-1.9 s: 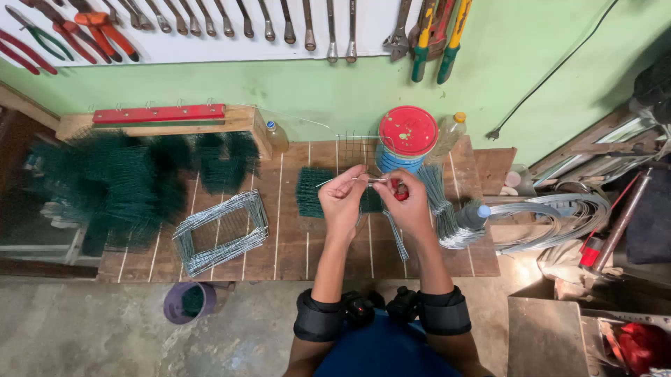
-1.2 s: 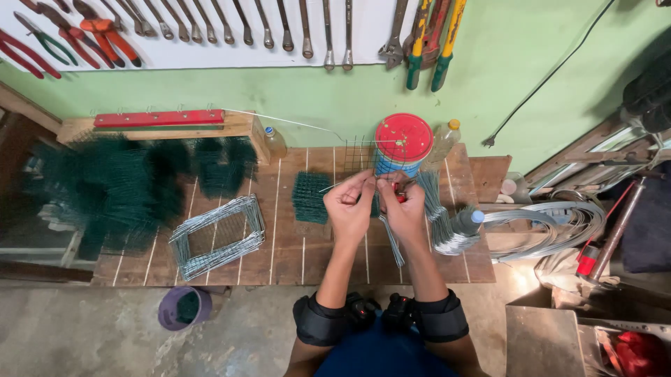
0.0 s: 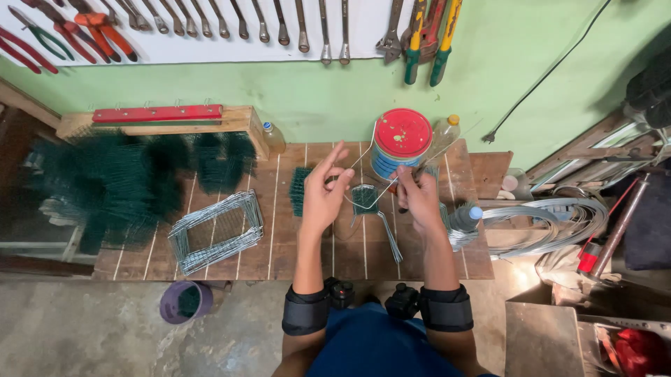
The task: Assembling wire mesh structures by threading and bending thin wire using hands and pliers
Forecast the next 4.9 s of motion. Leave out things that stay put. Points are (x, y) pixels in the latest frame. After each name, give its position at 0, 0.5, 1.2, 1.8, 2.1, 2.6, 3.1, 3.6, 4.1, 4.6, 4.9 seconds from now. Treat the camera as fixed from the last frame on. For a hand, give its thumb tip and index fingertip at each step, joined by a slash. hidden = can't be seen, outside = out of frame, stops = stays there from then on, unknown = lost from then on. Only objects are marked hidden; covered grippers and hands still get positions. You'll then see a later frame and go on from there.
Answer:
wire frame with attached mesh: (373, 180) (391, 155) (380, 152) (384, 150) (386, 152) (384, 153) (380, 153) (367, 152) (359, 154) (355, 153) (353, 153)
left hand: (350, 173)/(340, 141) (384, 181)/(382, 160) (381, 183)/(371, 156) (378, 175)/(371, 155) (375, 175)/(374, 157) (376, 176)/(373, 159) (365, 175)/(369, 160) (374, 181)/(363, 151) (373, 178)/(358, 152) (365, 175)/(358, 150) (367, 177)/(356, 154)
right hand: (401, 167)/(393, 180) (424, 164)/(412, 178) (418, 165)/(405, 170) (416, 165)/(403, 177) (421, 164)/(406, 172) (417, 168)/(404, 178) (416, 164)/(399, 169) (409, 163)/(395, 169) (396, 167)/(382, 170) (394, 170)/(381, 171) (386, 174)/(375, 173)

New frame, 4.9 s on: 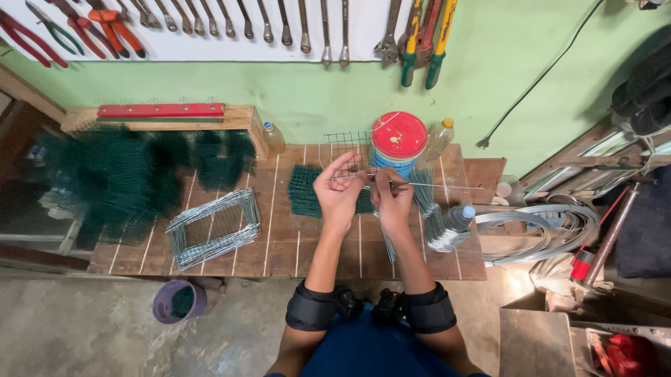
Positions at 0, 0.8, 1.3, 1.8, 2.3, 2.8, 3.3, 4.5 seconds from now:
wire frame with attached mesh: (350, 152) (363, 154) (373, 156) (339, 143) (284, 134) (301, 154) (341, 178) (352, 182)
red-handled needle-nose pliers: (391, 186) (401, 182) (413, 177) (373, 144) (327, 175) (353, 184) (372, 201) (375, 195)
left hand: (362, 175)/(353, 153) (377, 174)/(368, 153) (389, 169)/(386, 156) (300, 129)/(317, 133) (264, 141)/(259, 126) (273, 158)/(275, 143) (327, 184)/(327, 175) (346, 198)/(342, 191)
right hand: (381, 172)/(370, 172) (388, 174)/(386, 170) (400, 165)/(399, 165) (357, 148)/(354, 141) (335, 163)/(330, 161) (366, 168)/(354, 170) (359, 199)/(360, 201) (369, 200)/(376, 204)

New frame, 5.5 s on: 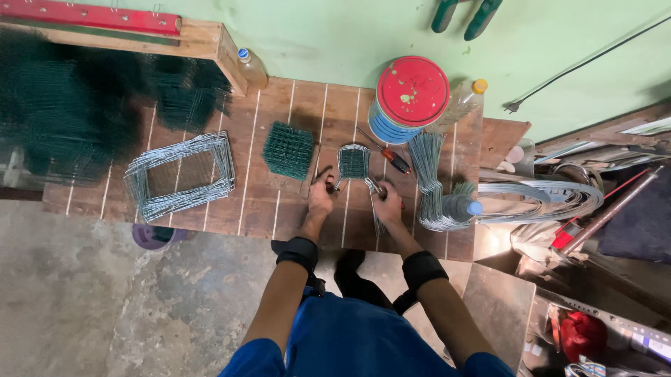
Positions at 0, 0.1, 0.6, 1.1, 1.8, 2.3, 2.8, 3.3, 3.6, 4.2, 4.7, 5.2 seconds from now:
red-handled needle-nose pliers: (379, 190) (381, 192) (382, 201) (395, 205) (397, 205) (414, 225) stops
bent silver wire: hidden hidden hidden hidden hidden hidden hidden hidden hidden (457, 249) (467, 266) (445, 251)
left hand: (337, 193)/(331, 166) (335, 194)/(332, 171) (335, 191)/(333, 177) (342, 211)/(332, 186) (345, 216)/(331, 189) (389, 205)/(375, 169) (450, 218)/(448, 205) (451, 225)/(444, 206) (447, 229)/(435, 205) (448, 247)/(435, 221) (453, 266)/(442, 231) (428, 243)/(437, 232)
right hand: (375, 191)/(379, 183) (375, 192)/(380, 186) (371, 203)/(379, 194) (387, 211)/(404, 193) (385, 212)/(399, 203) (418, 229)/(429, 198) (486, 225)/(482, 219) (475, 227)/(481, 222) (475, 229)/(477, 224) (484, 246)/(483, 237) (493, 268)/(496, 254) (467, 267)/(489, 234)

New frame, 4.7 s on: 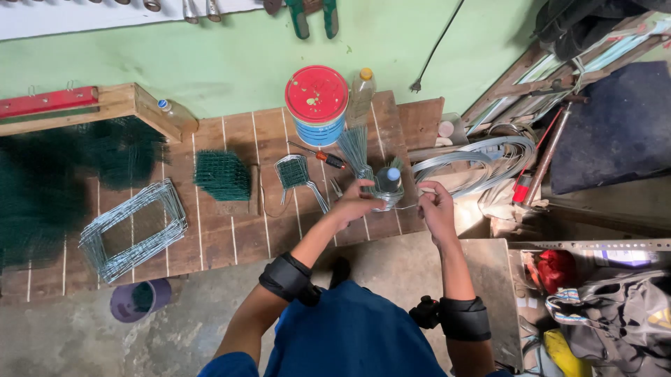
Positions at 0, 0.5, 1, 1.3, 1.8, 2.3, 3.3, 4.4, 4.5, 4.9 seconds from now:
red-handled needle-nose pliers: (339, 193) (339, 193) (339, 203) (332, 204) (296, 181) (234, 186) (177, 173) (180, 184) stops
bent silver wire: (398, 205) (369, 192) (255, 185) (201, 189) (142, 190) (109, 175) (105, 160) (147, 173) (148, 174) (141, 171)
green wire mesh square: hidden hidden hidden hidden hidden hidden (164, 150) (156, 161) (157, 162) (141, 154)
left hand: (384, 206)/(373, 184) (353, 190)/(359, 179) (254, 195)/(255, 180) (200, 201)/(199, 188) (138, 202)/(135, 189) (105, 189)/(103, 174) (81, 158)/(83, 144) (120, 177)/(125, 157) (121, 180)/(127, 159) (95, 172)/(106, 140)
right hand: (420, 199)/(418, 186) (391, 200)/(397, 165) (335, 210)/(338, 192) (330, 213)/(338, 193) (294, 190)/(296, 182) (228, 186)/(228, 178) (184, 151)/(187, 144) (186, 161)/(189, 159) stops

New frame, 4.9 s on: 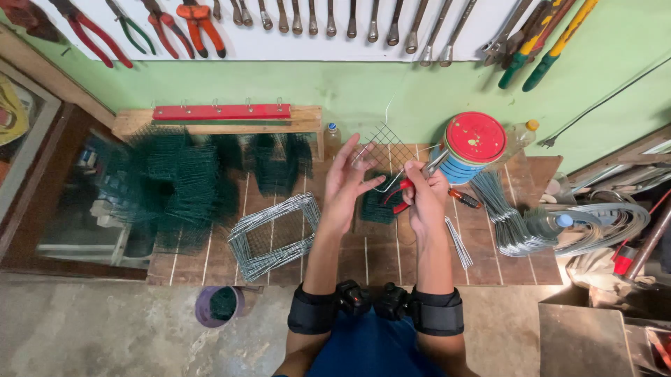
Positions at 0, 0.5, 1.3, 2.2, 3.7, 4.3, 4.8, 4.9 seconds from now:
red-handled needle-nose pliers: (411, 183) (409, 188) (395, 191) (406, 190) (427, 187) (408, 191) (426, 192) (425, 193)
green wire mesh square: (383, 153) (377, 158) (362, 165) stops
left hand: (360, 162)/(358, 137) (386, 178)/(336, 130) (367, 185)/(353, 147) (371, 185)/(359, 145) (370, 191)/(365, 151) (369, 191)/(365, 152) (367, 189)/(360, 147) (368, 189)/(360, 147)
right hand: (410, 166)/(411, 167) (406, 169)/(408, 172) (394, 172)/(391, 170) (404, 174)/(399, 167) (400, 189)/(400, 179) (407, 188)/(400, 180) (400, 183)/(408, 177) (398, 186)/(402, 184)

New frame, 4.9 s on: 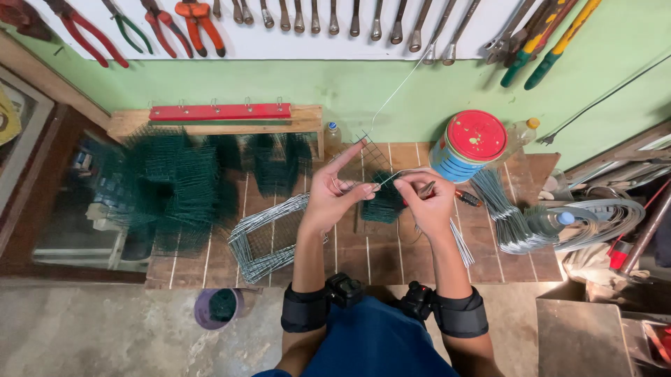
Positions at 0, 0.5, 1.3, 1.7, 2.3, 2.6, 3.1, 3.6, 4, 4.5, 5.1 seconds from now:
red-handled needle-nose pliers: (425, 191) (405, 194) (405, 193) (401, 198) (392, 183) (387, 179) (386, 178) (390, 175) (391, 173) stops
bent silver wire: (374, 170) (375, 171) (372, 172) (370, 169) (365, 167) stops
green wire mesh square: (364, 164) (363, 168) (356, 170) (352, 169) (349, 168) stops
left hand: (368, 187)/(359, 144) (371, 189)/(363, 148) (372, 193)/(359, 149) (366, 189)/(353, 151) (361, 187)/(348, 151) (358, 185)/(347, 151) (356, 186)/(344, 152) (357, 185)/(342, 147) stops
right hand: (398, 183)/(401, 181) (398, 179)/(396, 178) (412, 189)/(410, 168) (405, 191)/(393, 194) (393, 180)/(391, 183) (386, 176)/(386, 183) (385, 175)/(385, 183) (384, 175)/(393, 179) (384, 173)/(387, 170) (385, 173)/(391, 172) (387, 174)/(395, 175)

